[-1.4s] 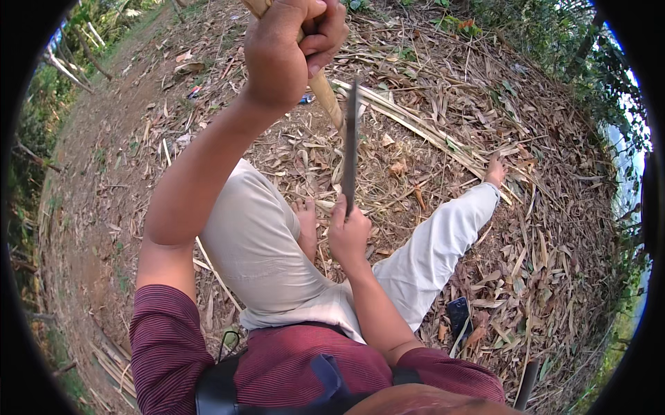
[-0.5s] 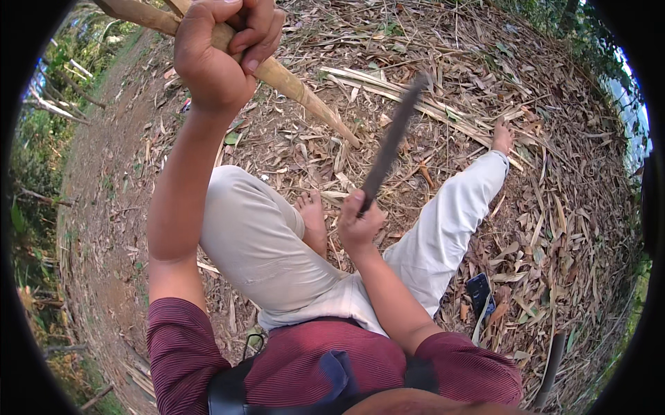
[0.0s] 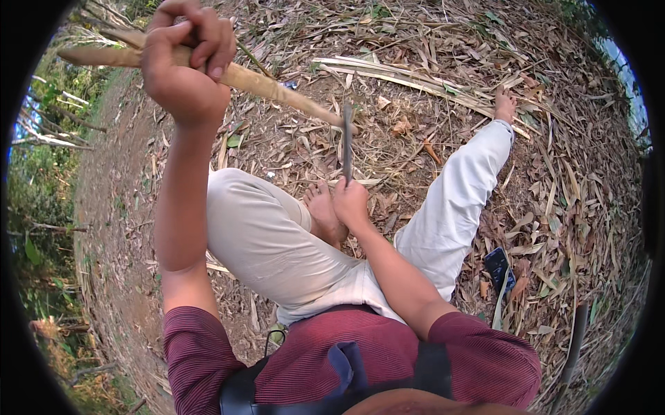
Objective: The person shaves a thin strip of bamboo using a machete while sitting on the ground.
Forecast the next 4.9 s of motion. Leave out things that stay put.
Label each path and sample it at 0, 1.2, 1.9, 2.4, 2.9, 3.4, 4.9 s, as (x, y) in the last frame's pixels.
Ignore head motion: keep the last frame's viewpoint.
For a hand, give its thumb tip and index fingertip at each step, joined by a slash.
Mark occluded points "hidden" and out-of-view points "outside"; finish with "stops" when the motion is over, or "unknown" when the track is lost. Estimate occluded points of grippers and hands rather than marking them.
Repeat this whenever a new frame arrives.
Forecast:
forked bamboo strip: (249, 82) (260, 100) (242, 90) (240, 103) (244, 107) (247, 109) (250, 94)
machete: (347, 156) (462, 131) (343, 127) (348, 115) (401, 109) (476, 164) (348, 165)
left hand: (173, 31)/(193, 22) (180, 67)/(195, 91) (195, 48)/(191, 70) (196, 64)/(192, 84) (206, 63)/(199, 85) (209, 49)/(206, 73) (167, 58)/(185, 52)
right hand: (345, 177)/(346, 191) (407, 196)/(365, 197) (351, 180)/(340, 201) (357, 187)/(346, 205) (365, 200)/(350, 205) (361, 199)/(345, 208) (342, 185)/(342, 200)

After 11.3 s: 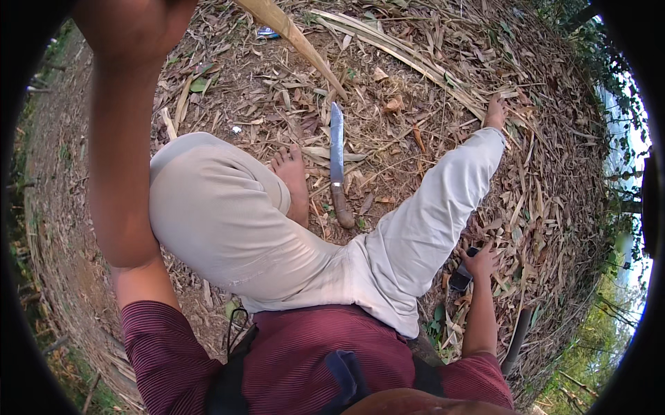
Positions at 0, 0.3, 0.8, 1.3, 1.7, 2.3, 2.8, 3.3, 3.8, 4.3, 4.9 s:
forked bamboo strip: hidden outside outside outside outside outside (347, 3) (352, 16) (365, 35) (404, 53) (362, 29)
machete: (337, 166) (337, 166) (337, 166) (338, 160) (350, 145) (446, 155) (378, 96) (385, 98) (426, 96) (388, 96) (368, 111)
black smartphone: (464, 270) (462, 283) (467, 290) stops
right hand: (467, 250)/(494, 239) (467, 261)/(483, 263) (500, 172)/(501, 170) (329, 194)/(343, 177) (337, 162)/(346, 168) (431, 202)/(415, 191) (359, 129)/(345, 139) (371, 152)/(358, 156) (383, 159)/(366, 155) (361, 150)/(358, 151) (352, 134)/(353, 140)

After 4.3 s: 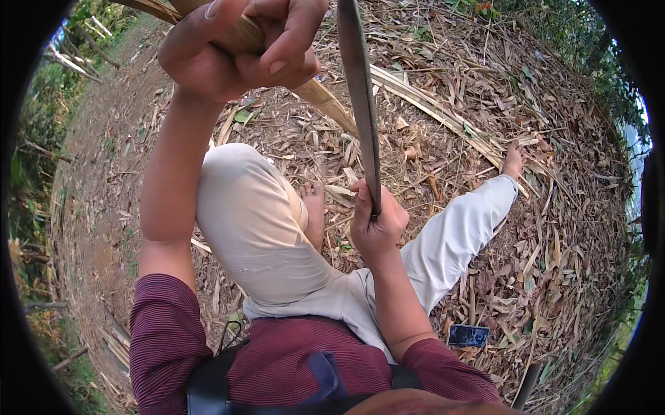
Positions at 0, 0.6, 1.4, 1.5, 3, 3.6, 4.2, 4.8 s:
forked bamboo strip: (312, 91) (307, 81) (309, 78) (312, 78) (299, 77) (312, 78) (288, 71) (304, 81)
machete: (366, 130) (375, 151) (348, 142) (347, 143) (370, 181) (335, 136) (337, 140) (366, 152)
left hand: outside/(255, 57) outside/(234, 44) outside/(232, 13) outside/(234, 12) outside/(211, 10) outside/(235, 25) outside/(201, 18) outside/(212, 25)
right hand: (358, 180)/(358, 182) (363, 172)/(365, 179) (338, 177)/(342, 176) (341, 176)/(344, 177) (353, 190)/(351, 196) (327, 175)/(329, 180) (323, 182)/(328, 187) (342, 175)/(339, 183)

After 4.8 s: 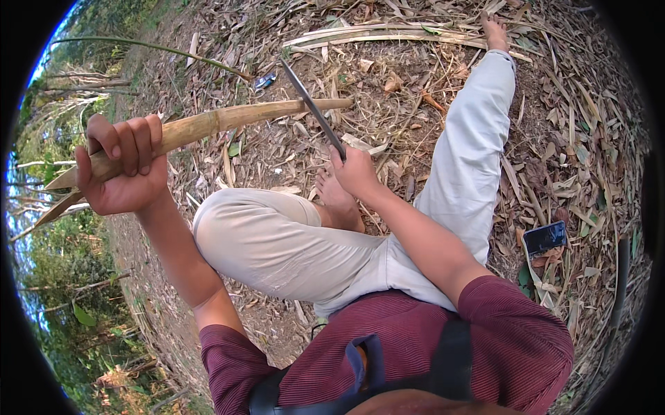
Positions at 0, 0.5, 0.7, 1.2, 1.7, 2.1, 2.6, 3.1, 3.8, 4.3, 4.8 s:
forked bamboo strip: (199, 126) (203, 128) (204, 127) (205, 128) (212, 124) (207, 122) (182, 125) (189, 121) (185, 122) (196, 124) (199, 132)
machete: (323, 122) (328, 122) (320, 123) (349, 123) (355, 127) (366, 135) (309, 119) (292, 123) (284, 136) (300, 119) (297, 125)
left hand: (78, 151)/(111, 155) (81, 153)/(110, 160) (80, 158)/(110, 162) (79, 164)/(110, 167) (82, 159)/(112, 164) (65, 174)/(110, 148) (62, 216)/(108, 139) (57, 211)/(121, 159) (61, 206)/(119, 149) (66, 237)/(118, 155) (85, 165)/(125, 163)
right hand: (330, 151)/(334, 158) (337, 152)/(341, 157) (329, 150)/(337, 158) (348, 140)/(353, 155) (352, 146)/(355, 158) (363, 147)/(366, 163) (321, 141)/(329, 158) (310, 158)/(317, 162) (315, 161)/(316, 159) (323, 149)/(330, 153) (313, 158)/(322, 168)

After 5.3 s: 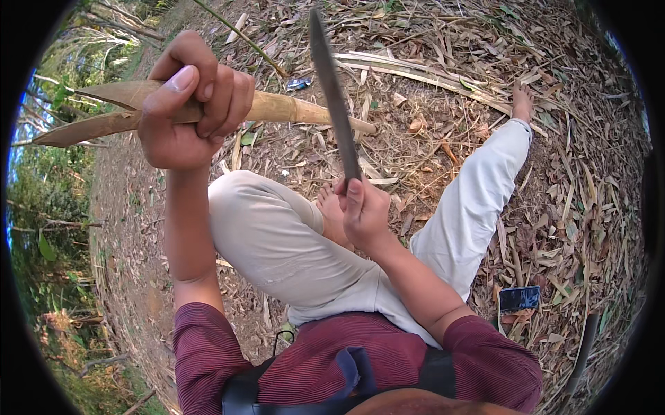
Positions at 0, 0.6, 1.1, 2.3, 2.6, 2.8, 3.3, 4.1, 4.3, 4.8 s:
forked bamboo strip: (270, 107) (236, 115) (231, 122) (217, 110) (225, 114) (228, 121) (241, 119) (233, 114) (246, 114) (232, 106)
machete: (341, 124) (332, 130) (381, 116) (365, 115) (337, 127) (460, 105) (508, 154) (326, 130) (348, 138) (357, 132)
left hand: (170, 74)/(188, 90) (164, 90)/(184, 101) (169, 101)/(191, 113) (154, 77)/(169, 94) (179, 71)/(198, 93) (168, 79)/(187, 99) (188, 63)/(208, 87) (167, 76)/(186, 93) (180, 67)/(198, 85) (169, 67)/(187, 80)
right hand: (350, 181)/(340, 190) (349, 184)/(333, 204) (365, 203)/(346, 213) (361, 187)/(353, 197) (350, 170)/(349, 191) (390, 191)/(367, 200) (404, 198)/(377, 194) (348, 185)/(346, 200) (358, 185)/(352, 198) (354, 170)/(354, 190)

